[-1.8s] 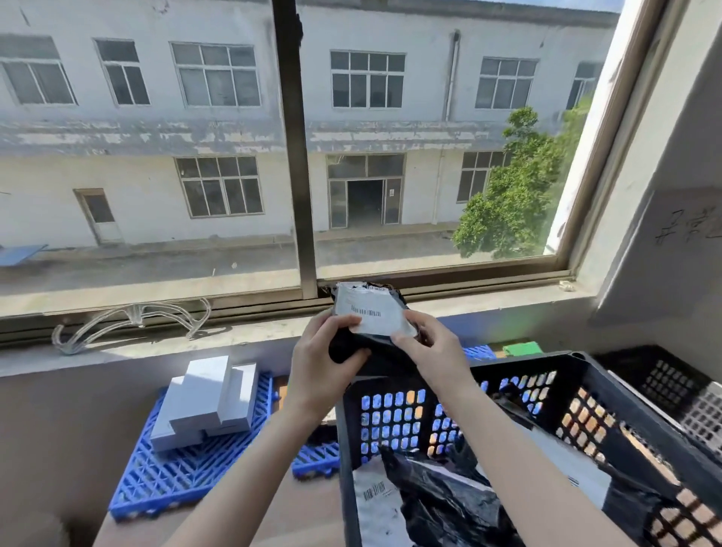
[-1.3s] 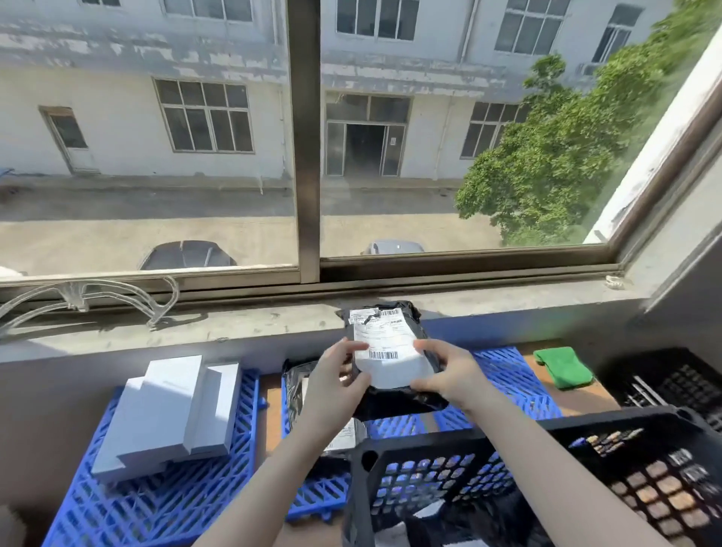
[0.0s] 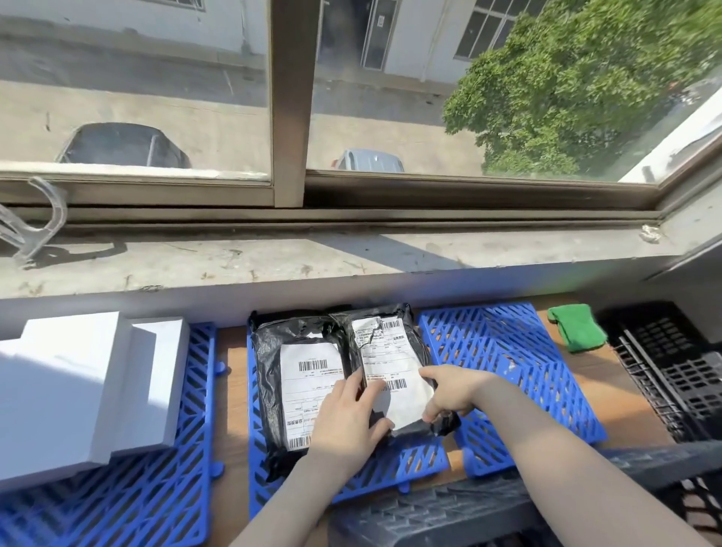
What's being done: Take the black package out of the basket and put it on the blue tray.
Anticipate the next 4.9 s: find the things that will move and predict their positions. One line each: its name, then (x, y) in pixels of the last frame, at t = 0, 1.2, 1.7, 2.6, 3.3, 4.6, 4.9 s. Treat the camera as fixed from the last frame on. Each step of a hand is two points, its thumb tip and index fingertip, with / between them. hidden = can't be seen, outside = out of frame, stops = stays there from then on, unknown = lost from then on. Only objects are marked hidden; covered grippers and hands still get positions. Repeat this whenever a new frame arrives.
black package with white label: outside outside outside outside outside (334, 349) (326, 359)
left hand: (389, 414)/(382, 376) (407, 376)/(407, 347) outside outside outside (327, 387)/(314, 341) (315, 396)/(303, 348)
right hand: (425, 417)/(418, 369) (515, 377)/(494, 350) outside outside outside (378, 381)/(367, 329) (371, 394)/(351, 320)

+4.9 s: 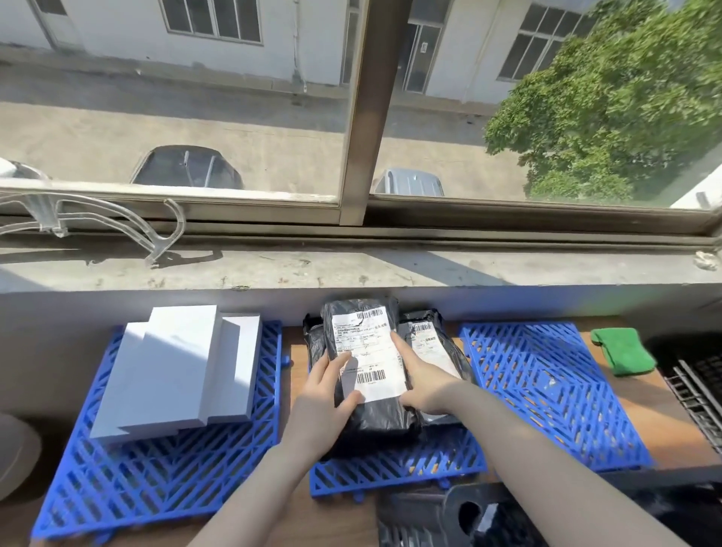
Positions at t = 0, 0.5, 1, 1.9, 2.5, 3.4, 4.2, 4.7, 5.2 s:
black package with white label: (368, 361) (356, 370) (350, 375) stops
black package with white label: outside outside outside outside outside outside (555, 439) (437, 367) (421, 378)
left hand: (358, 391)/(349, 350) (347, 398)/(341, 366) (336, 381)/(336, 357) outside outside outside outside/(571, 461) (437, 403)/(426, 367) (417, 425)/(400, 393)
right hand: (406, 394)/(391, 328) (395, 415)/(370, 350) (427, 362)/(408, 335) outside outside outside (610, 454)/(602, 413) (458, 381)/(457, 342) (436, 413)/(427, 359)

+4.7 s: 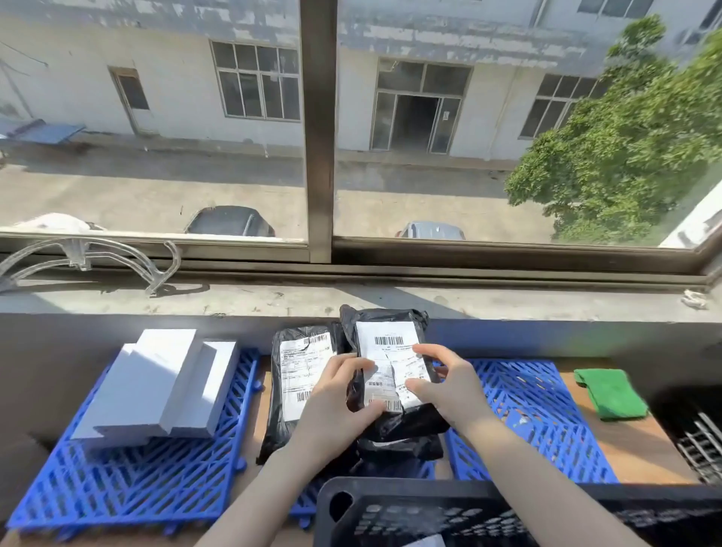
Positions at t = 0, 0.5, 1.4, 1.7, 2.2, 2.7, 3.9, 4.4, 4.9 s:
black package with white label: (390, 370) (389, 391) (400, 380) stops
black package with white label: outside outside outside outside outside outside outside (436, 418) (340, 353)
left hand: (384, 400)/(377, 367) (383, 436)/(372, 407) (349, 383)/(346, 366) (355, 397)/(357, 372) outside outside outside (445, 537)/(382, 419) (315, 370)/(301, 319)
right hand: (408, 382)/(409, 347) (398, 422)/(397, 374) (419, 354)/(418, 338) (457, 395)/(438, 380) outside outside outside (550, 472)/(531, 399) (378, 340)/(363, 320)

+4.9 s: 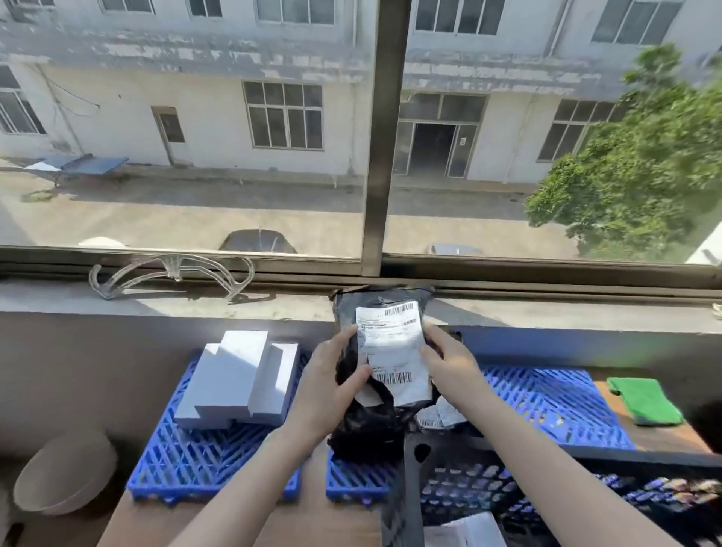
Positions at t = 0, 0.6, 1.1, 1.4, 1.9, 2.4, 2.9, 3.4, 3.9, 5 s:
black package with white label: (384, 355) (373, 389) (368, 385) (361, 383) (365, 363) stops
black package with white label: outside outside outside outside outside outside outside outside (649, 538) (441, 332)
left hand: (367, 365)/(355, 323) (359, 390)/(349, 364) (351, 392)/(345, 367) (356, 401)/(349, 379) (349, 379)/(343, 358) (437, 402)/(435, 371) outside/(679, 519) outside outside/(721, 535) (440, 357)/(431, 325)
right hand: (419, 342)/(406, 325) (392, 388)/(390, 368) (400, 365)/(394, 349) (389, 378)/(381, 367) (399, 354)/(388, 348) (523, 387)/(503, 381) outside outside outside (478, 341)/(489, 329)

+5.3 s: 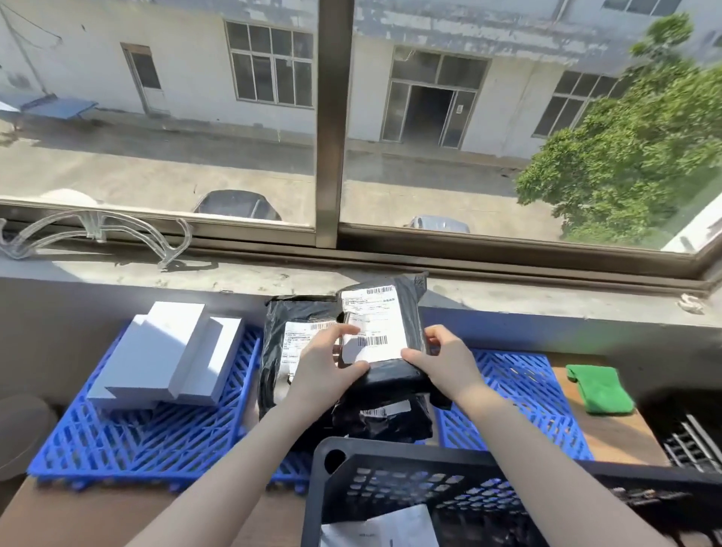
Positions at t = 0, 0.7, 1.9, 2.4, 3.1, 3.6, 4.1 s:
black package with white label: (381, 336) (387, 356) (390, 341) stops
left hand: (368, 363)/(362, 333) (366, 396)/(370, 364) (340, 367)/(347, 352) (559, 525)/(564, 498) outside outside outside
right hand: (401, 350)/(418, 334) (404, 383)/(420, 360) (442, 361)/(436, 344) (690, 532)/(665, 510) outside outside outside

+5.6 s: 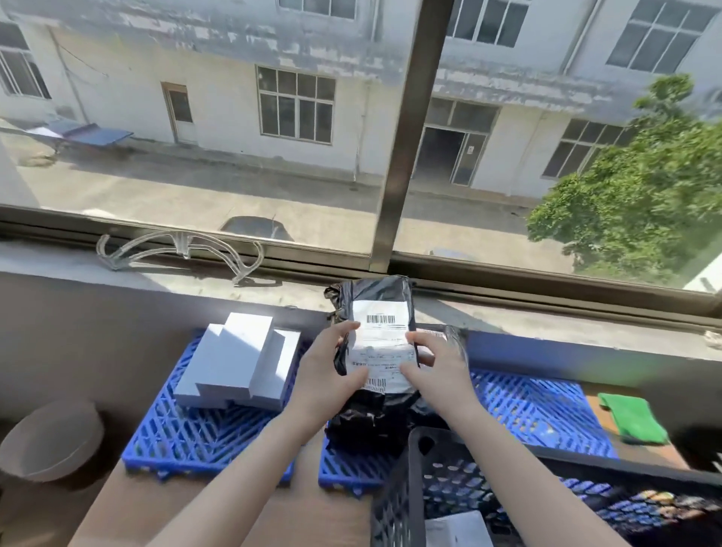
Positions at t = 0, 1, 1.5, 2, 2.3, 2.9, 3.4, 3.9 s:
black package with white label: (377, 338) (368, 355) (361, 351) (363, 339) stops
black plastic package: outside outside outside outside outside outside outside (556, 496)
left hand: (364, 369)/(361, 324) (356, 369)/(353, 343) (348, 370)/(350, 353) (370, 361)/(381, 346) (459, 412)/(469, 386) outside outside outside
right hand: (403, 365)/(403, 335) (390, 373)/(389, 350) (390, 371)/(385, 357) (428, 349)/(411, 341) (509, 408)/(493, 398) outside outside outside

